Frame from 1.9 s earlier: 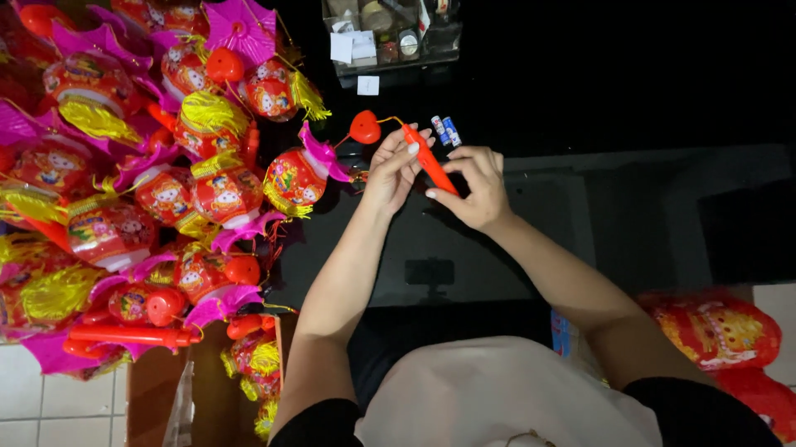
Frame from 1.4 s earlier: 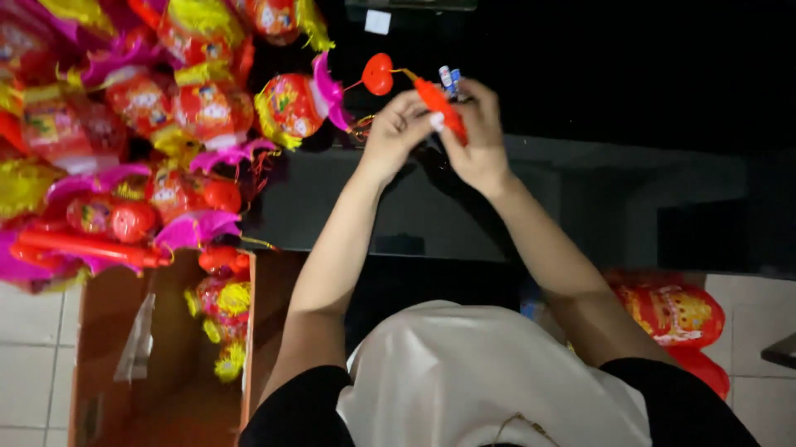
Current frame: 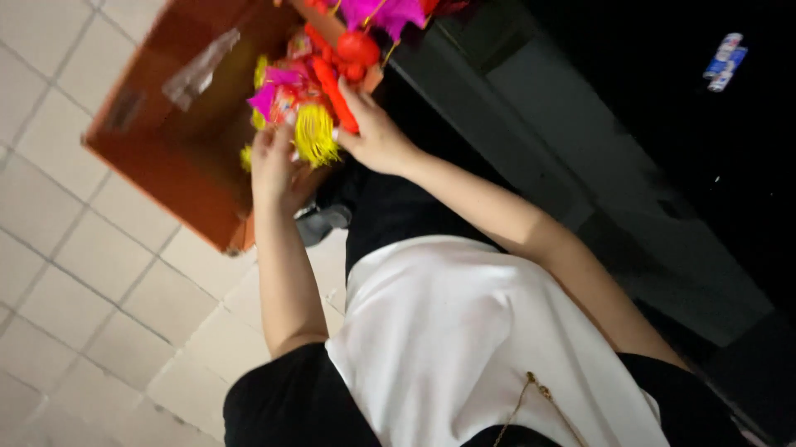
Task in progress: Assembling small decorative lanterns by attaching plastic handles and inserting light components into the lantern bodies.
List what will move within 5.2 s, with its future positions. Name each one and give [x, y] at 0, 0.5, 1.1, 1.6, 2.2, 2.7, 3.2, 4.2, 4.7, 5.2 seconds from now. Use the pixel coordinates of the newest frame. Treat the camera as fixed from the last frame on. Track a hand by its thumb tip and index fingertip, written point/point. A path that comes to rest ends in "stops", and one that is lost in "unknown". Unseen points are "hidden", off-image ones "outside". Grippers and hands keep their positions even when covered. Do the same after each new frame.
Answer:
red lantern with pink top and yellow tassel: hidden hidden hidden hidden [753, 69] [699, 90] outside [702, 46] [680, 24] [657, 59]
red plastic handle tube: hidden hidden hidden hidden outside outside outside [673, 164] [704, 148] [700, 160]
left hand: [290, 117]/[281, 120] [438, 73]/[406, 41] outside outside outside [701, 5]/[727, 33] outside/[743, 14] outside/[761, 9] outside/[714, 3] [651, 20]/[682, 25]
right hand: [334, 130]/[337, 76] outside outside unknown

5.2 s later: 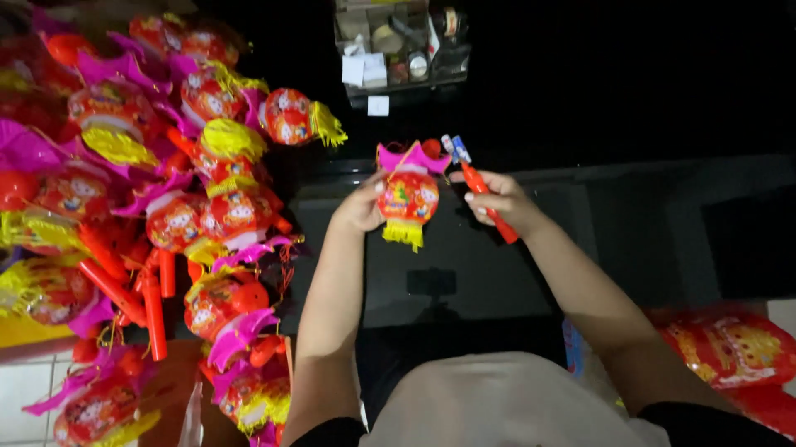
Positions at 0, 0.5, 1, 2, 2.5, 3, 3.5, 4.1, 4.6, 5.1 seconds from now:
red lantern with pink top and yellow tassel: [409, 196] [415, 190] [403, 183] [413, 174] [428, 208] [432, 296] [459, 369] [441, 257] [368, 211] [350, 200]
red plastic handle tube: [494, 211] [484, 193] [481, 185] [478, 194] [484, 201] [489, 183] [517, 242] [498, 212] [464, 200] [475, 194]
left hand: [386, 186]/[409, 164] [395, 185]/[416, 162] [380, 190]/[410, 167] [400, 191]/[423, 154] [440, 230]/[438, 186] [426, 241]/[435, 230] [457, 295]/[425, 198] [411, 213]/[426, 208] [378, 193]/[303, 168] [459, 167]/[455, 162]
right hand: [466, 197]/[458, 185] [480, 170]/[466, 162] [485, 163]/[462, 177] [476, 178]/[462, 173] [483, 189]/[473, 176] [496, 207]/[481, 213] [509, 237]/[494, 218] [499, 170]/[456, 173] [451, 178]/[443, 188] [466, 176]/[454, 176]

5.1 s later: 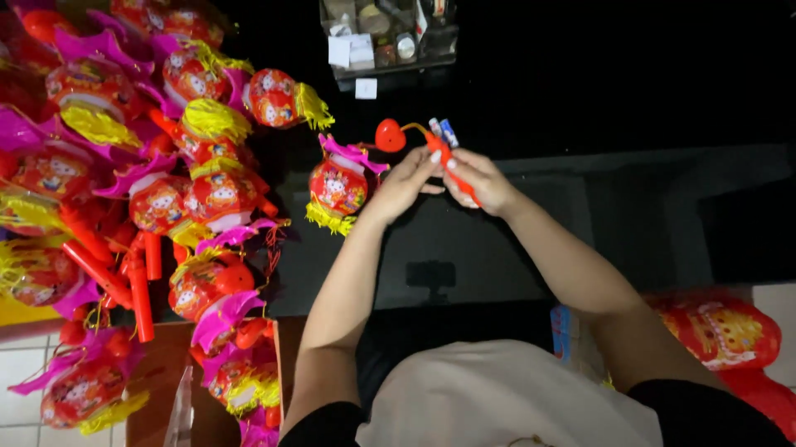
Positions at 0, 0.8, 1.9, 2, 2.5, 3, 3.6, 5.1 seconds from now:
red plastic handle tube: [460, 180] [431, 159] [444, 155] [442, 153] [444, 154] [442, 154] [444, 157] [450, 142]
left hand: [441, 151]/[440, 148] [407, 146]/[409, 131] [404, 144]/[405, 132] [402, 142]/[402, 130] [404, 143]/[404, 130] [403, 143]/[403, 129] [404, 142]/[404, 131] [385, 130]/[389, 138]
right hand: [451, 163]/[439, 162] [446, 165]/[441, 179] [456, 159]/[458, 171] [450, 162]/[456, 164] [451, 158]/[456, 159] [452, 159]/[452, 160] [449, 160]/[449, 162] [457, 158]/[465, 142]

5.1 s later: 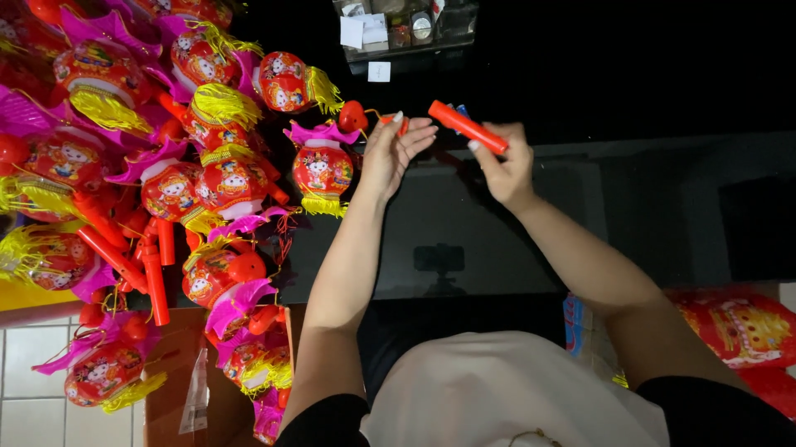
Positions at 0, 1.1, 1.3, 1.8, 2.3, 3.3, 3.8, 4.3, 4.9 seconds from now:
red plastic handle tube: [469, 128] [425, 141] [428, 146] [437, 161] [441, 168] [443, 158] stops
blue and white AA battery: hidden hidden [458, 123] [470, 112] [468, 112] hidden hidden hidden hidden
blue and white AA battery: [463, 110] hidden hidden [485, 132] [486, 136] [468, 119] [452, 125] [460, 108] [484, 105]
left hand: [400, 115]/[405, 123] [423, 127]/[408, 131] [428, 131]/[415, 133] [445, 151]/[426, 145] [449, 165]/[428, 154] [451, 159]/[426, 150] stops
right hand: [475, 145]/[485, 128] [448, 116]/[454, 111] [448, 120]/[455, 116] [474, 95]/[467, 86] [478, 97]/[468, 90] [460, 135]/[455, 104] [450, 133]/[438, 98] [458, 114]/[458, 87] [466, 103]/[472, 93]

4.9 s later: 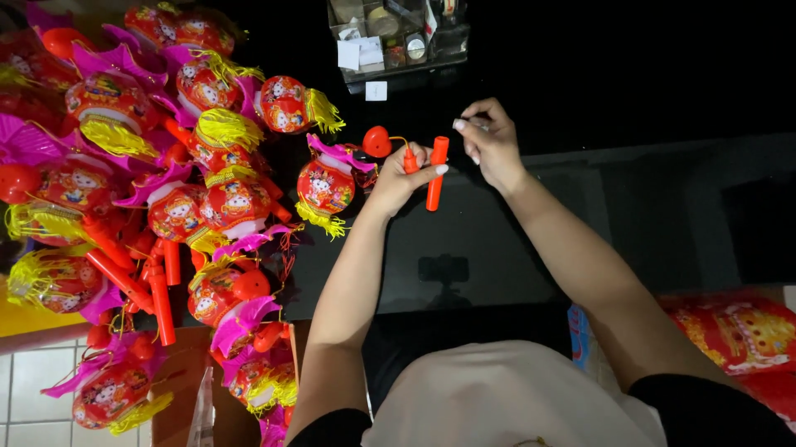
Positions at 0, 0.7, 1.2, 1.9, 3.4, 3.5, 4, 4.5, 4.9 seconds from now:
red plastic handle tube: [437, 174] [439, 179] [437, 174] [424, 142] [440, 149] [441, 150] [442, 146] [443, 148] [448, 148]
blue and white AA battery: [478, 123] [456, 124] [442, 135] hidden hidden hidden hidden hidden hidden
left hand: [446, 171]/[420, 167] [448, 176]/[425, 171] [445, 168]/[421, 166] [384, 132]/[385, 140] [412, 124]/[414, 112] [415, 125]/[414, 112] [415, 128]/[416, 110] [416, 131]/[417, 113] [422, 132]/[424, 112]
right hand: [460, 121]/[465, 112] [459, 125]/[455, 100] [448, 135]/[439, 129] [436, 154]/[424, 137] [439, 161]/[442, 141] [439, 161]/[443, 142] [452, 145]/[445, 151] [442, 153]/[440, 148] [441, 156]/[448, 137]

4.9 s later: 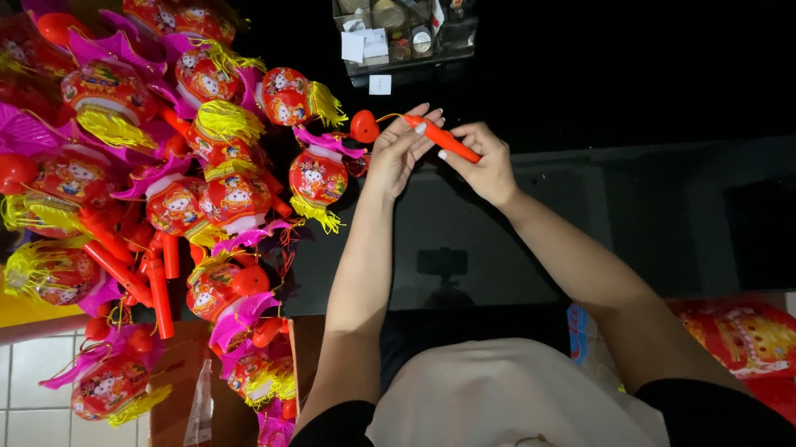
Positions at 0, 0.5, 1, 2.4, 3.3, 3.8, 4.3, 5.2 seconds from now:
red plastic handle tube: [453, 144] [454, 146] [452, 147] [458, 149] [468, 158] [469, 160] [470, 165] [472, 169]
left hand: [426, 128]/[429, 107] [426, 126]/[426, 114] [430, 132]/[427, 111] [437, 133]/[432, 123] [444, 146]/[437, 120] [443, 147]/[437, 123] [443, 149]/[438, 127] [443, 154]/[442, 128]
right hand: [445, 153]/[452, 133] [448, 147]/[448, 140] [443, 154]/[445, 136] [448, 155]/[442, 148] [463, 137]/[452, 135] [460, 146]/[448, 142] [455, 156]/[449, 154] [463, 146]/[453, 166]

